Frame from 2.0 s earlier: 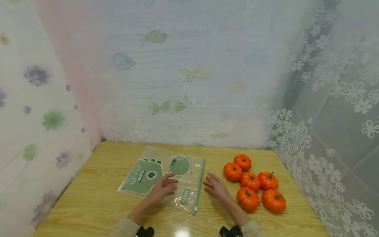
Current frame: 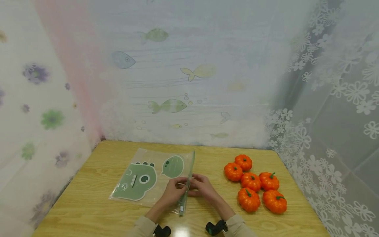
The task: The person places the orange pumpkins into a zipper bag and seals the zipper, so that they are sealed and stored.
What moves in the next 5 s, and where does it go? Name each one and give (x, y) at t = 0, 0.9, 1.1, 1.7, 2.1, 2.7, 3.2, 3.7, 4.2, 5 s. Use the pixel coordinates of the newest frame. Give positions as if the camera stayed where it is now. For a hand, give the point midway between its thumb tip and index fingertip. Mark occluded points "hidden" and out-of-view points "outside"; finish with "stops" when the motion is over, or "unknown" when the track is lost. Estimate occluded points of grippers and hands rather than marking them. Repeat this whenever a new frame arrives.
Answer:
clear zipper bag with green dinosaur print: (156, 179) (157, 179) (157, 178) (158, 178) (161, 177) (162, 176) (165, 173) (167, 170) (169, 168) (168, 173)
left hand: (187, 183) (183, 177) (182, 176) (179, 171) (178, 168) (170, 166) (163, 163) (153, 160) (149, 157) (161, 161)
right hand: (186, 177) (186, 174) (185, 176) (186, 174) (186, 171) (188, 170) (190, 168) (195, 165) (198, 163) (191, 170)

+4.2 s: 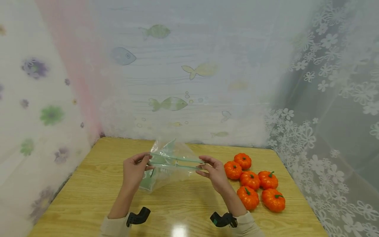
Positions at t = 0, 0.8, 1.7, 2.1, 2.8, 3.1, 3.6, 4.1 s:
clear zipper bag with green dinosaur print: (169, 165) (168, 170) (165, 176) (163, 176) (163, 178) (162, 176) (159, 172) (159, 167)
left hand: (149, 155) (161, 158) (167, 161) (166, 161) (166, 163) (165, 162) (163, 156) (163, 147)
right hand: (198, 161) (191, 168) (200, 173) (214, 174) (239, 177) (241, 179) (242, 184) (243, 191)

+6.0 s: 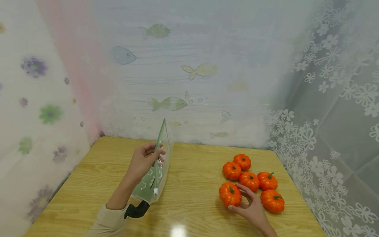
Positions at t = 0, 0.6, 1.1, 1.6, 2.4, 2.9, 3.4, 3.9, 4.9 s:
clear zipper bag with green dinosaur print: (155, 169) (154, 169) (156, 170) (156, 172) (159, 174) (159, 176) stops
small orange pumpkin: (230, 195) (224, 193) (216, 196) (202, 193) (190, 173) (180, 159) (176, 160) (181, 160) (181, 159)
left hand: (161, 148) (161, 149) (161, 151) (161, 151) (164, 154) (165, 154) (166, 155) (168, 155) (170, 156)
right hand: (230, 194) (225, 192) (217, 194) (203, 191) (191, 171) (182, 158) stops

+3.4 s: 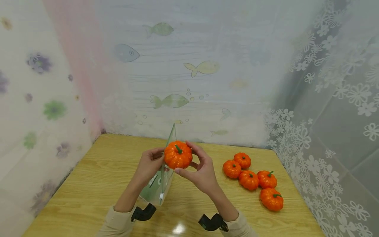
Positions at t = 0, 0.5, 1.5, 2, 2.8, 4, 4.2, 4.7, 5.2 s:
small orange pumpkin: (178, 155) (182, 156) (183, 156) (184, 158) (182, 163) (180, 165) (179, 165) stops
right hand: (178, 154) (182, 155) (181, 155) (182, 157) (180, 161) (176, 165) stops

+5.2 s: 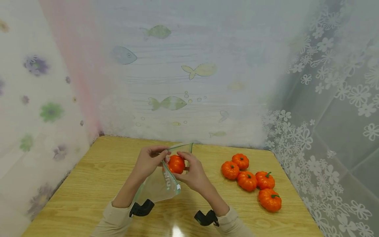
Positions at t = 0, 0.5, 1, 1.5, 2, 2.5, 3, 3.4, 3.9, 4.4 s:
small orange pumpkin: (175, 165) (170, 166) (160, 179) stops
right hand: (172, 163) (172, 161) (182, 159) (204, 168) (221, 175) (230, 177) (232, 170) (231, 167) (230, 165) (229, 164)

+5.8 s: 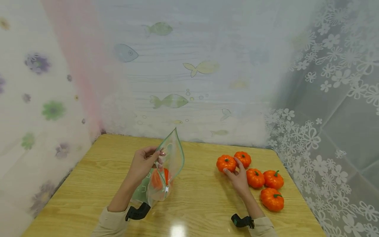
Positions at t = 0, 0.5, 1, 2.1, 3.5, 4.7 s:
clear zipper bag with green dinosaur print: (158, 170) (159, 171) (158, 171) (159, 171) (161, 175) (163, 178)
small orange pumpkin: (226, 165) (223, 165) (218, 167) (203, 167) (178, 158) (178, 169)
left hand: (161, 150) (161, 151) (161, 151) (160, 151) (164, 154) (168, 154)
right hand: (228, 163) (223, 163) (218, 165) (204, 168) (180, 158) (174, 168)

